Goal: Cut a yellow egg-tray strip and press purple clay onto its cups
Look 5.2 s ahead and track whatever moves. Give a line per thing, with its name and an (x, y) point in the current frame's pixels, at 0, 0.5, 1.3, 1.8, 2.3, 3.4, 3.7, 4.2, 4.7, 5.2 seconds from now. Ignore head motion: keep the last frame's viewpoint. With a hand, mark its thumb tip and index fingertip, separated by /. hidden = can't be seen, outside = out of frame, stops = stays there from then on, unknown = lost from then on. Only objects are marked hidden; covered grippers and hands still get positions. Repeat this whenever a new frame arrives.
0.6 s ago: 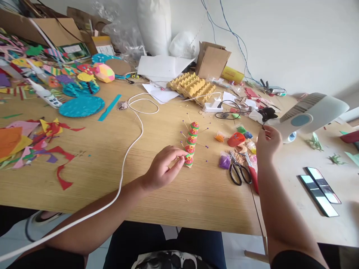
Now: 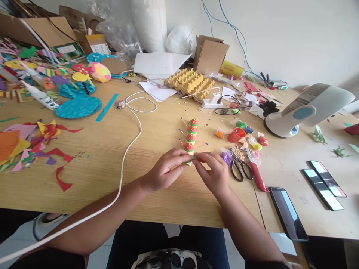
left hand: (185, 165)/(197, 158) (182, 160)/(189, 155) (175, 145)/(172, 139) (180, 153)/(180, 152) (178, 151)/(179, 150) (180, 153)/(182, 152) (180, 153)/(181, 153) (181, 152)/(180, 153) (182, 153)/(181, 153) (181, 156)/(180, 152)
right hand: (195, 160)/(192, 156) (206, 157)/(204, 158) (200, 134)/(201, 134) (180, 150)/(178, 152) (206, 136)/(205, 138) (213, 130)/(215, 132) (206, 129)/(213, 132) (189, 146)/(194, 138) (182, 150)/(186, 147) (191, 146)/(192, 150)

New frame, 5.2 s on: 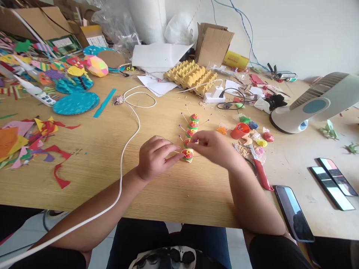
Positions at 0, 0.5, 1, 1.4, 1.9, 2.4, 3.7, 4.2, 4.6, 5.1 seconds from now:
toothpick with purple clay tip: hidden (199, 136) (197, 134) (197, 134) (197, 134) (197, 134) hidden (210, 127) hidden hidden
left hand: (180, 154)/(179, 149) (161, 128)/(165, 128) (164, 130)/(168, 130) (166, 130)/(169, 130) (165, 130)/(168, 130) (165, 130)/(169, 130) (170, 136)/(170, 132) (172, 136)/(172, 133) (177, 132)/(175, 125) (179, 136)/(179, 127)
right hand: (191, 143)/(192, 147) (202, 136)/(202, 137) (198, 136)/(198, 136) (196, 135)/(197, 136) (197, 135)/(197, 137) (198, 136)/(198, 137) (207, 131)/(205, 134) (214, 124)/(207, 128) (212, 128)/(206, 128) (210, 129)/(205, 133)

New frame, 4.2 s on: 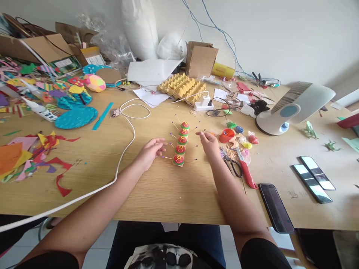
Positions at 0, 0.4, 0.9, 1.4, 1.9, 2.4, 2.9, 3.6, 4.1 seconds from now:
thin blue clay tool: hidden hidden hidden (225, 132) (225, 132) (229, 133) (216, 133) (198, 134) (190, 140)
left hand: (164, 143)/(164, 140) (169, 139)/(167, 133) (171, 143)/(171, 134) stops
right hand: (200, 131)/(196, 135) (199, 134)/(195, 134) (198, 135)/(194, 138) (200, 133)/(199, 136) (256, 131)/(247, 139) (226, 135)/(228, 136) unknown

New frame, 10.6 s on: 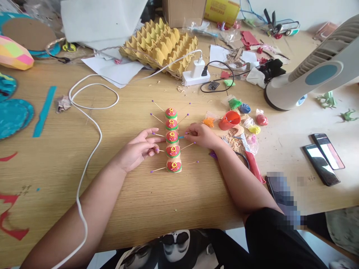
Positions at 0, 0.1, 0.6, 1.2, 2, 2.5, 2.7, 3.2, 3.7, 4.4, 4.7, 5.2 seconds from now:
thin blue clay tool: (182, 137) (182, 137) (182, 137) (182, 136) (182, 135) (182, 135) (182, 135) (182, 135) (182, 136) (184, 134) (188, 134) (192, 136)
right hand: (185, 137)/(185, 137) (185, 137)/(186, 137) (185, 137)/(186, 137) (185, 135)/(185, 136) (185, 135)/(186, 136) (185, 136)/(185, 137) (185, 135)/(186, 137) (186, 136)/(187, 137) (186, 137)/(190, 138) (187, 135)/(188, 136) (192, 134)/(190, 134) (187, 124)/(183, 128)

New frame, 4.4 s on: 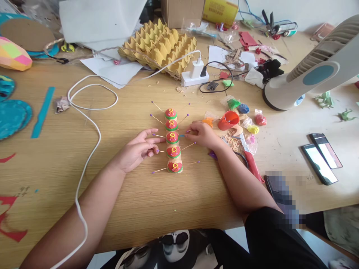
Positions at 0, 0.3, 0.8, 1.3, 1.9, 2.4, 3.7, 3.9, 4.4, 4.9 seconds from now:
thin blue clay tool: (183, 134) (188, 135) (191, 136) hidden hidden hidden hidden hidden hidden hidden
toothpick with purple clay tip: hidden hidden (188, 123) (183, 131) (183, 135) stops
right hand: (187, 135)/(188, 136) (191, 134)/(189, 135) (186, 125)/(183, 128) (182, 132)/(183, 133) (183, 136)/(185, 136) (183, 136)/(184, 135) (182, 137)/(180, 131) (184, 137)/(181, 131) (185, 137)/(185, 136) (184, 137)/(185, 137)

